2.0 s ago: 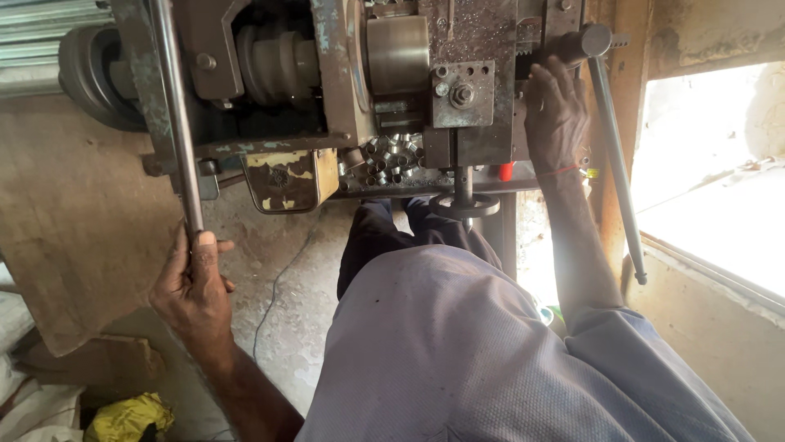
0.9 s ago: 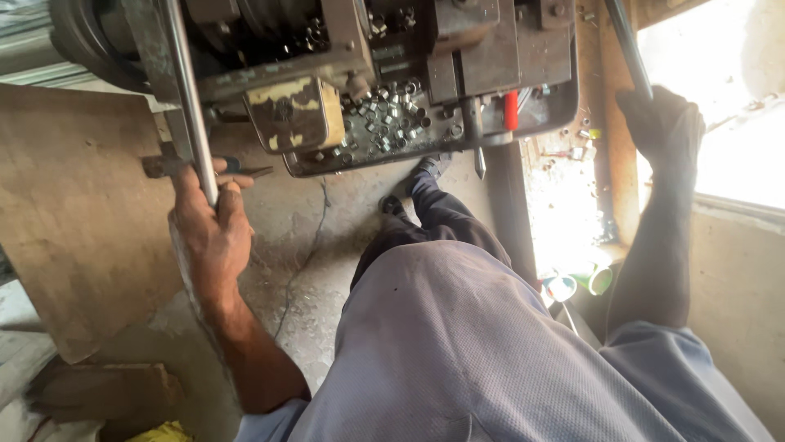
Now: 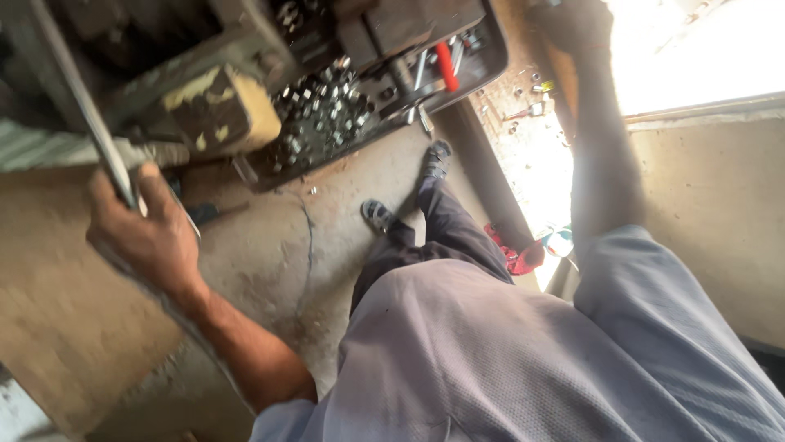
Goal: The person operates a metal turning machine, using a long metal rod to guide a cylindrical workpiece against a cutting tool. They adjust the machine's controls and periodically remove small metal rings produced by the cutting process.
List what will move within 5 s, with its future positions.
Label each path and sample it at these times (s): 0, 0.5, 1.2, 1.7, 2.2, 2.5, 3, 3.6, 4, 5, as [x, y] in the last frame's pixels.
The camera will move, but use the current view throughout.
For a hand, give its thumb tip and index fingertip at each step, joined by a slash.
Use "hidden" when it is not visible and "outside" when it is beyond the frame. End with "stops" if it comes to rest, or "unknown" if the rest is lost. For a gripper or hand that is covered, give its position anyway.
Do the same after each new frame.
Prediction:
long steel lever with red thread tassel: [67, 71] outside outside outside outside outside [76, 20] [102, 107] [90, 157] [99, 199]
round metal handwheel: [411, 101] [411, 101] [411, 101] [411, 101] [411, 101] [411, 101] [411, 101] [411, 101] [433, 155] [437, 163]
left hand: [146, 170]/[122, 161] [323, 78]/[325, 74] outside outside outside [486, 94]/[515, 8] [192, 185]/[154, 167] [129, 282]/[131, 255] [58, 368]/[41, 349] [83, 357]/[46, 376]
right hand: [534, 8]/outside [477, 59]/[490, 55] [438, 97]/[442, 89] [433, 107]/[436, 100] [475, 71]/[487, 73] [548, 60]/[553, 62] [568, 39]/[585, 63] [494, 92]/[503, 57] [430, 181]/[426, 168] [403, 201]/[407, 202]

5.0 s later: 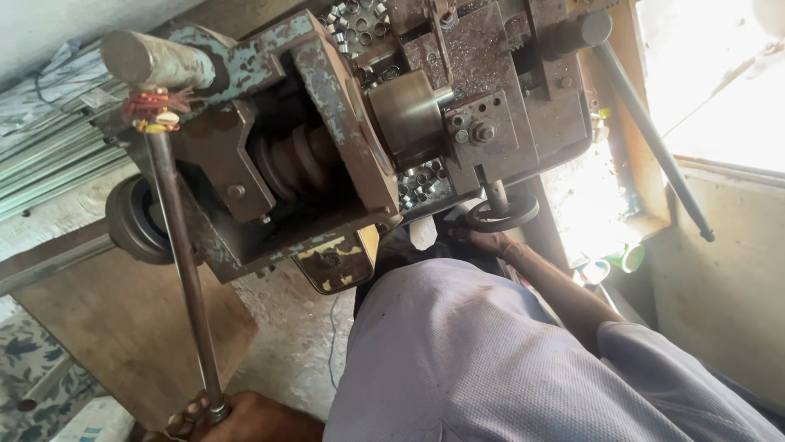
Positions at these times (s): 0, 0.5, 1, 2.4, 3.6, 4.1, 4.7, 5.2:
left hand: [182, 405]/[156, 428] [169, 410]/[155, 423] [167, 408]/[143, 429] outside/[125, 428] outside/[184, 424] outside/[155, 420] outside/[139, 425] outside/[134, 422]
right hand: [455, 234]/[456, 231] [454, 244]/[451, 252] [511, 229]/[502, 222] [513, 250]/[504, 252] [470, 229]/[481, 228] [490, 250]/[483, 251] [511, 225]/[497, 240] [548, 211]/[514, 232]

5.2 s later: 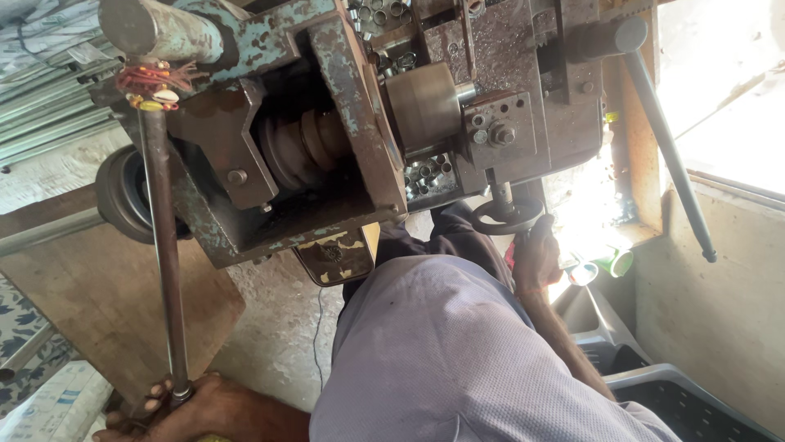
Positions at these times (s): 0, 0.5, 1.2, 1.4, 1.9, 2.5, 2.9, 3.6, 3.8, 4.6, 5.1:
left hand: [101, 441]/[113, 408] [105, 436]/[121, 409] [118, 434]/[144, 411] outside/[125, 415] outside/[110, 416] [97, 440]/[121, 411] [95, 435]/[115, 410] outside/[117, 412] outside/[112, 411] [96, 437]/[117, 408] [98, 441]/[116, 414]
right hand: [554, 215]/[516, 234] [506, 227]/[498, 234] [498, 227]/[494, 216] [477, 221]/[480, 217] [468, 236]/[468, 221] [544, 213]/[520, 241] [467, 229]/[469, 224] [500, 225]/[493, 211] [483, 239]/[481, 226] [527, 224]/[528, 227] [477, 234]/[479, 239]

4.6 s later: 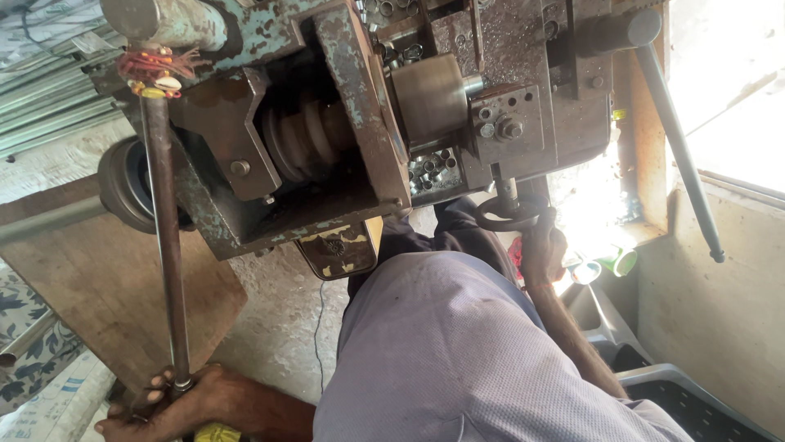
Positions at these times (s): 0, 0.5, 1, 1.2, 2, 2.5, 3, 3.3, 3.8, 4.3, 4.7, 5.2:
right hand: [534, 218]/[534, 221] [483, 227]/[485, 233] [479, 222]/[476, 220] [518, 226]/[509, 218] [534, 211]/[509, 236] [558, 203]/[526, 233] [521, 231]/[518, 225] [500, 217]/[496, 212] [522, 213]/[519, 214] [543, 212]/[515, 222] [549, 203]/[523, 232] [507, 229]/[504, 226]

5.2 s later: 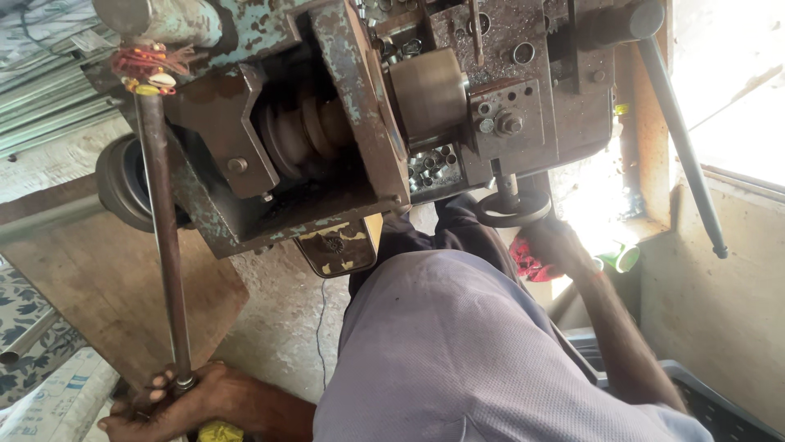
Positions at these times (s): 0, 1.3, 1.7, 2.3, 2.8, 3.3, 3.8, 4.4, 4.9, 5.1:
right hand: [509, 229]/[506, 226] [549, 209]/[519, 231] [534, 216]/[511, 230] [501, 240]/[491, 237] [509, 238]/[506, 230] [536, 211]/[512, 218] [518, 218]/[509, 231] [494, 232]/[491, 225] [516, 224]/[515, 210] [483, 211]/[480, 214]

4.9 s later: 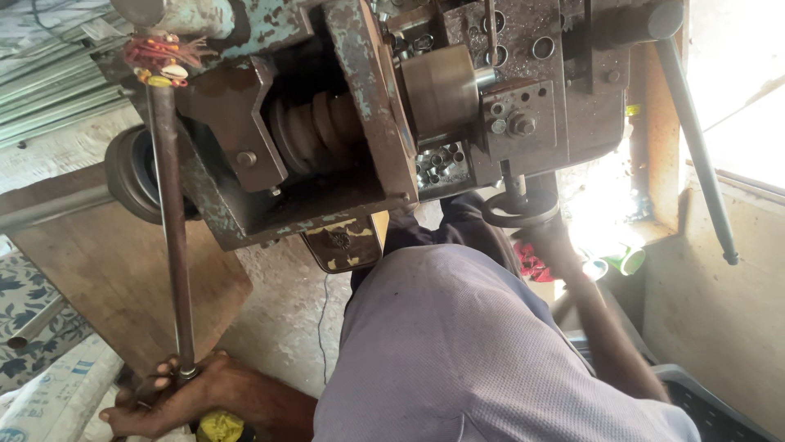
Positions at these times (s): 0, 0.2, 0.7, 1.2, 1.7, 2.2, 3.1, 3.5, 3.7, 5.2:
left hand: [103, 419]/[131, 388] [101, 418]/[127, 392] [104, 415]/[135, 392] [108, 416]/[133, 387] [118, 413]/[143, 386] [104, 421]/[138, 394] [107, 417]/[142, 392] [103, 414]/[140, 387] [103, 409]/[136, 382] [106, 417]/[141, 391]
right hand: [524, 223]/[524, 209] [491, 210]/[488, 213] [549, 210]/[531, 216] [484, 224]/[485, 224] [498, 217]/[497, 212] [514, 221]/[513, 206] [570, 203]/[535, 225] [502, 214]/[500, 212] [513, 245]/[502, 237] [570, 204]/[533, 223]

